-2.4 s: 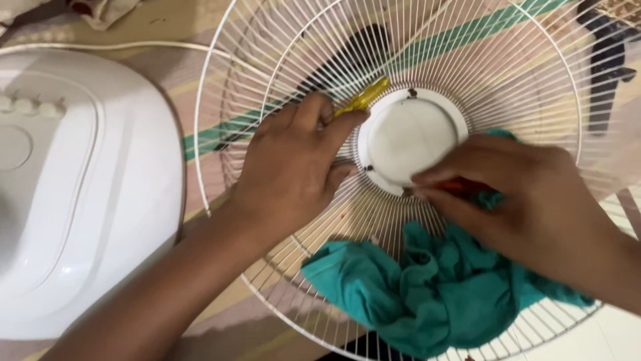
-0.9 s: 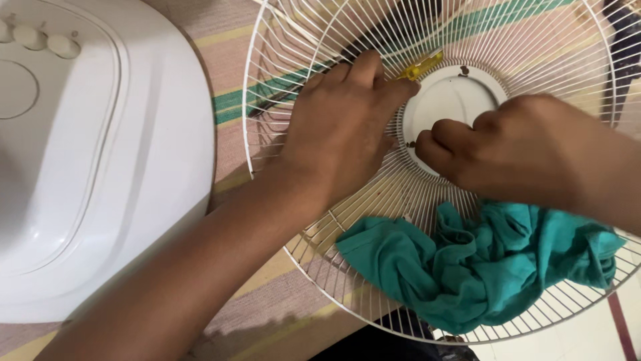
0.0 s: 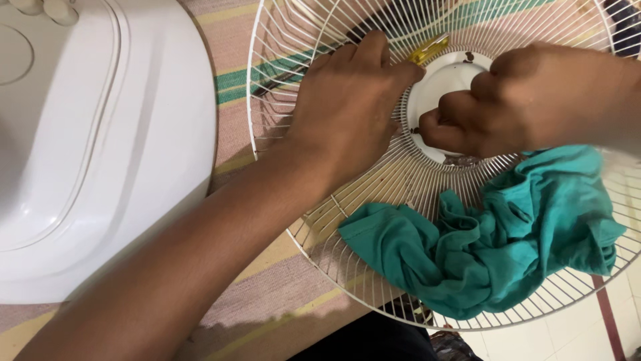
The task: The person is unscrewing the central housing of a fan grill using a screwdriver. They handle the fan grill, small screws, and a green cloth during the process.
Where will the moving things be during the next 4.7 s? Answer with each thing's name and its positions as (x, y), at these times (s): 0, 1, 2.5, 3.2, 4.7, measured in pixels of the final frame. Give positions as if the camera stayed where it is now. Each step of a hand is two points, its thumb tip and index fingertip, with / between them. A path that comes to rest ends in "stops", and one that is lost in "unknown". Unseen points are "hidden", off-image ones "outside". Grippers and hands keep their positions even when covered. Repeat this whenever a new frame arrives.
left hand: (380, 121)/(410, 74) (378, 100)/(417, 73) (370, 95)/(411, 65) (389, 109)/(423, 71) (382, 102)/(409, 65)
right hand: (486, 105)/(427, 108) (476, 123)/(450, 113) (448, 159)/(418, 133) (447, 139)/(452, 112) (451, 139)/(434, 114)

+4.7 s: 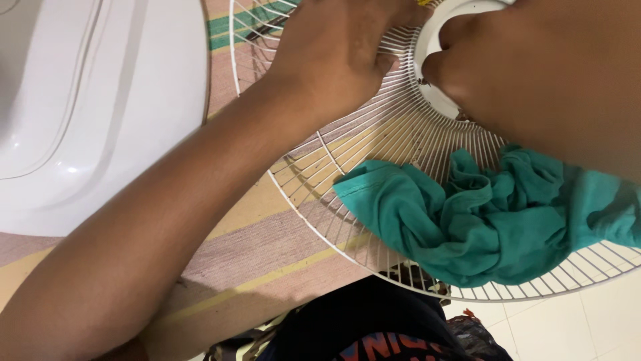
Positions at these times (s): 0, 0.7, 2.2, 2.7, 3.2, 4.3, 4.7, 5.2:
white wire fan grill: (476, 65) hidden (463, 67) (477, 64) (480, 58) (482, 47) (481, 50) (480, 55)
red-handled screwdriver: hidden hidden hidden (547, 104) (509, 143) (509, 146) (506, 144) (496, 141)
right hand: (469, 97)/(451, 70) (465, 94)/(456, 83) (461, 49)/(483, 42) (545, 105)/(521, 70) (488, 148)/(496, 139) (487, 156)/(495, 147) (483, 154)/(497, 144) (475, 150)/(488, 139)

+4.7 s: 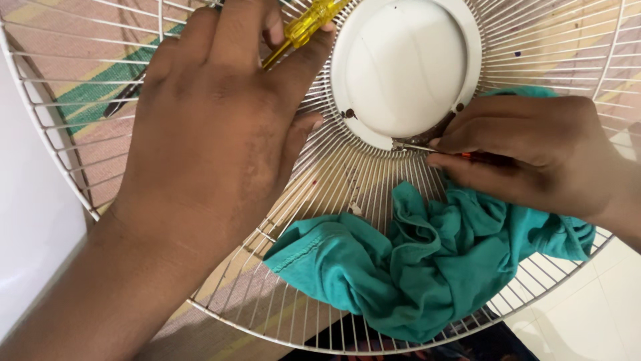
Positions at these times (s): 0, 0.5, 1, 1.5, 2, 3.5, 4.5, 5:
red-handled screwdriver: (468, 155) (455, 156) (473, 159) (472, 154) (468, 150) (424, 145) (431, 140) (425, 140)
yellow screwdriver: (306, 25) (313, 28) (309, 28) (316, 12) (312, 24) (317, 25) stops
left hand: (312, 123)/(321, 41) (318, 120)/(322, 43) (313, 130)/(318, 51) (312, 132)/(322, 45) (313, 130)/(320, 46) (310, 129)/(322, 53) (313, 126)/(327, 53) (315, 127)/(327, 54)
right hand: (443, 170)/(457, 157) (432, 171)/(445, 154) (443, 170)/(453, 162) (462, 167)/(453, 139) (454, 161)/(454, 144) (444, 157)/(447, 143) (454, 162)/(449, 142) (453, 155)/(450, 135)

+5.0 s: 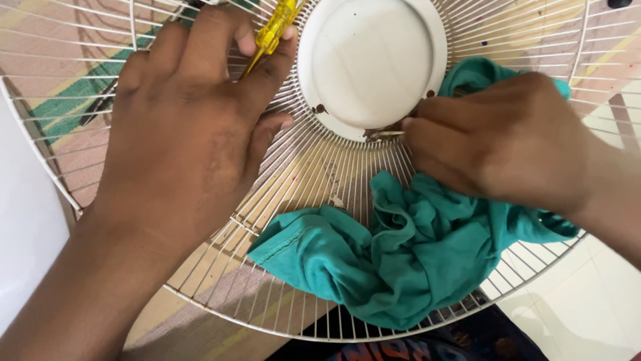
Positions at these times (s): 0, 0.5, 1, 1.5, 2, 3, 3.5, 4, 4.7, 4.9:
red-handled screwdriver: (397, 132) (403, 132) (415, 120) (406, 126) (401, 128) (400, 98) (451, 70) (423, 108) (415, 117) hidden
yellow screwdriver: (273, 30) (267, 36) (262, 37) (260, 42) (263, 36) (272, 33) (272, 30) (276, 25) (280, 17) (279, 14)
left hand: (283, 126)/(287, 55) (281, 124)/(283, 47) (282, 123)/(280, 50) (281, 122)/(281, 52) (278, 125)/(280, 50) (275, 137)/(280, 55) (275, 137)/(282, 52) (276, 129)/(285, 49) (274, 131)/(299, 34) (287, 136)/(296, 46)
right hand: (426, 146)/(420, 126) (428, 152)/(423, 129) (431, 134)/(449, 117) (423, 138)/(436, 128) (422, 135)/(436, 121) (420, 110)/(423, 97) (450, 81)/(458, 56) (437, 110)/(436, 101) (428, 133)/(439, 124) (429, 133)/(445, 120)

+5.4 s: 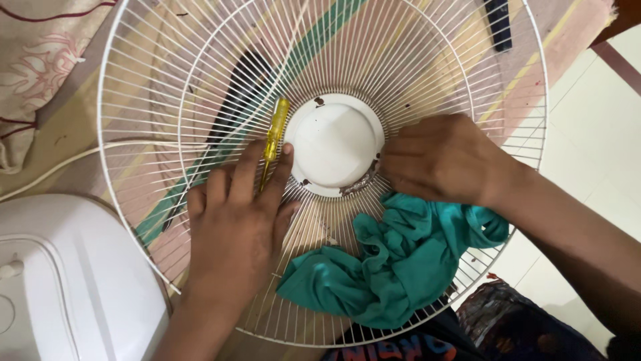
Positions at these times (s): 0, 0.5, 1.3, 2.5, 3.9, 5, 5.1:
white wire fan grill: (334, 145) (333, 147) (333, 142) (332, 147) (323, 139) (317, 159) (322, 157)
green cloth: (389, 261) (389, 261) (389, 261) (389, 261) (363, 263) (389, 309) (387, 320)
yellow screwdriver: (273, 138) (275, 135) (277, 128) (276, 124) (263, 97) (267, 106) (267, 106)
left hand: (294, 207)/(287, 153) (294, 208)/(287, 155) (293, 204)/(286, 153) (289, 207)/(282, 150) (257, 187)/(263, 154) (266, 207)/(280, 180) (302, 250)/(315, 228)
right hand: (391, 177)/(391, 164) (390, 164)/(395, 159) (397, 172)/(392, 161) (380, 185)/(385, 181) (358, 169)/(334, 150) (451, 301)/(435, 290) (459, 337)/(443, 328)

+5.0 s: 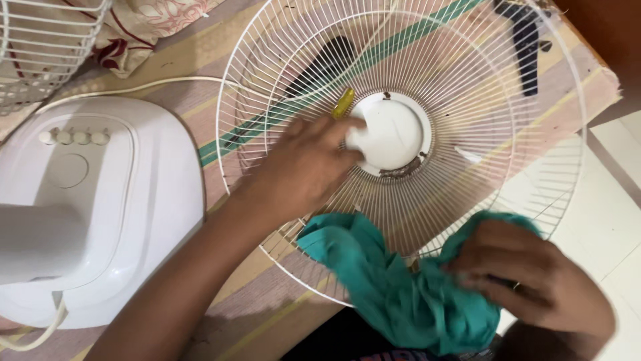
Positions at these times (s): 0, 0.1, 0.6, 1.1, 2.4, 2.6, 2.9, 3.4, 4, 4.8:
white wire fan grill: (389, 135) (394, 133) (405, 133) (416, 135) (404, 133) (403, 134) (402, 134) (403, 135) (388, 144) (386, 140)
green cloth: (416, 289) (412, 295) (423, 290) (422, 287) (408, 278) stops
small white plastic piece: (468, 155) (468, 155) (468, 155) (468, 155) (468, 155) (477, 153) (480, 152) (615, 189) hidden hidden
left hand: (337, 164)/(355, 144) (355, 208)/(369, 193) (365, 211)/(361, 208) (373, 188)/(374, 173) (257, 95)/(235, 85) (256, 97)/(235, 86) (256, 97)/(235, 83) (252, 86)/(231, 70) (262, 101)/(238, 85) (256, 83)/(238, 88)
right hand: (477, 284)/(463, 273) (482, 314)/(467, 305) (487, 313)/(476, 298) (465, 285)/(460, 274) (495, 161)/(515, 148) (497, 161)/(517, 150) (495, 156)/(516, 164) (606, 173)/(625, 184) outside (468, 74)/(456, 65)

